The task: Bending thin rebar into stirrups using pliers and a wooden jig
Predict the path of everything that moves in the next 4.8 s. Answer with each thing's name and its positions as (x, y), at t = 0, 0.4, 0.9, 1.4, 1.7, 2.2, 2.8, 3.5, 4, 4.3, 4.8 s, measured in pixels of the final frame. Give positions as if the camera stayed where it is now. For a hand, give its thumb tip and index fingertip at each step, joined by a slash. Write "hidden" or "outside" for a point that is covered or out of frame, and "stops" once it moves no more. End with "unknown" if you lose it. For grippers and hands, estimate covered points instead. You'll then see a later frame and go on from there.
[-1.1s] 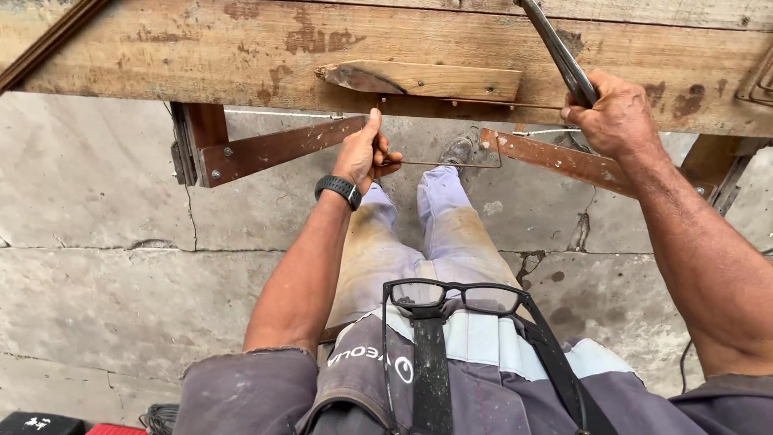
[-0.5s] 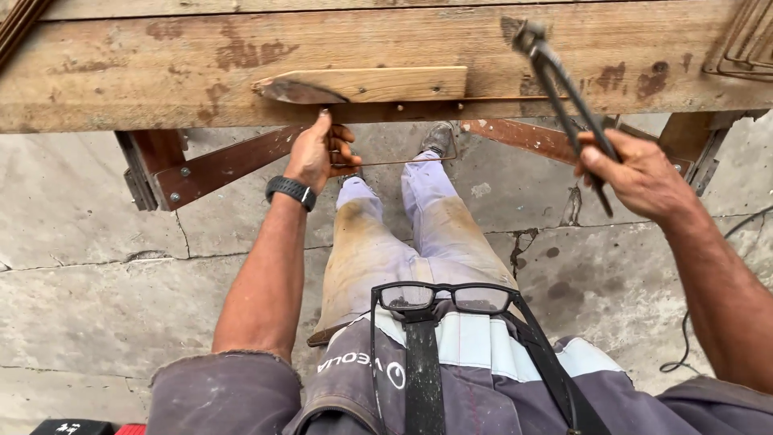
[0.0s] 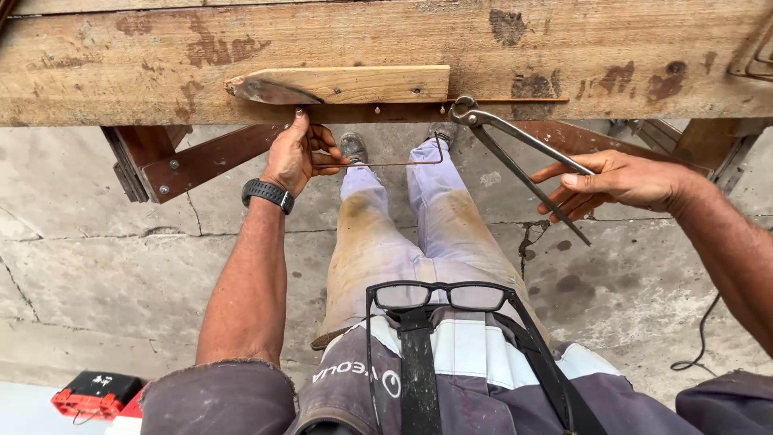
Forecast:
steel pincer pliers: (517, 140) (520, 131) (503, 150) (432, 169) (415, 161) (407, 159) (491, 148) (442, 134) (478, 49) (466, 49) (471, 49)
thin bent rebar stirrup: (396, 163) (398, 165) (399, 163) (403, 160) (393, 159) (386, 161) (391, 165) (374, 217) (413, 174) (409, 167) (414, 166)
left hand: (300, 111)/(331, 141) (300, 113)/(326, 145) (302, 111)/(328, 144) (302, 106)/(329, 140) (300, 105)/(328, 140) (301, 108)/(330, 142) (301, 111)/(329, 143) (320, 171)/(346, 169) (380, 131)/(386, 142) (379, 123)/(382, 132) (380, 115)/(389, 135)
right hand: (562, 184)/(534, 181) (565, 169)/(541, 175) (522, 228)/(527, 220) (389, 234)/(392, 226) (358, 215)/(363, 209) (349, 208)/(353, 200) (470, 187)/(469, 189) (452, 220)/(451, 209) (471, 119)/(481, 106) (463, 108)/(478, 98) (463, 102)/(485, 86)

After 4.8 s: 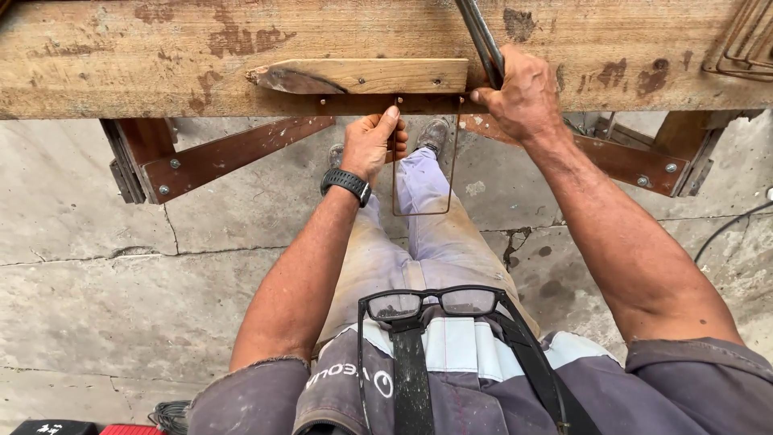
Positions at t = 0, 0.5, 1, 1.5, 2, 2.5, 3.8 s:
steel pincer pliers: (482, 41) (507, 38) (526, 130) (525, 128) (463, 166) (414, 153) (497, 201)
left hand: (393, 105)/(401, 125) (391, 103)/(401, 121) (390, 105)/(397, 125) (390, 106)/(397, 126) (393, 104)/(399, 123) (396, 107)/(399, 129) (437, 226)/(425, 224)
right hand: (473, 92)/(496, 75) (500, 87)/(515, 88) (560, 161)/(533, 158) (554, 150)/(554, 170) (437, 222)/(440, 219) (357, 179)/(363, 179) (492, 230)/(503, 239)

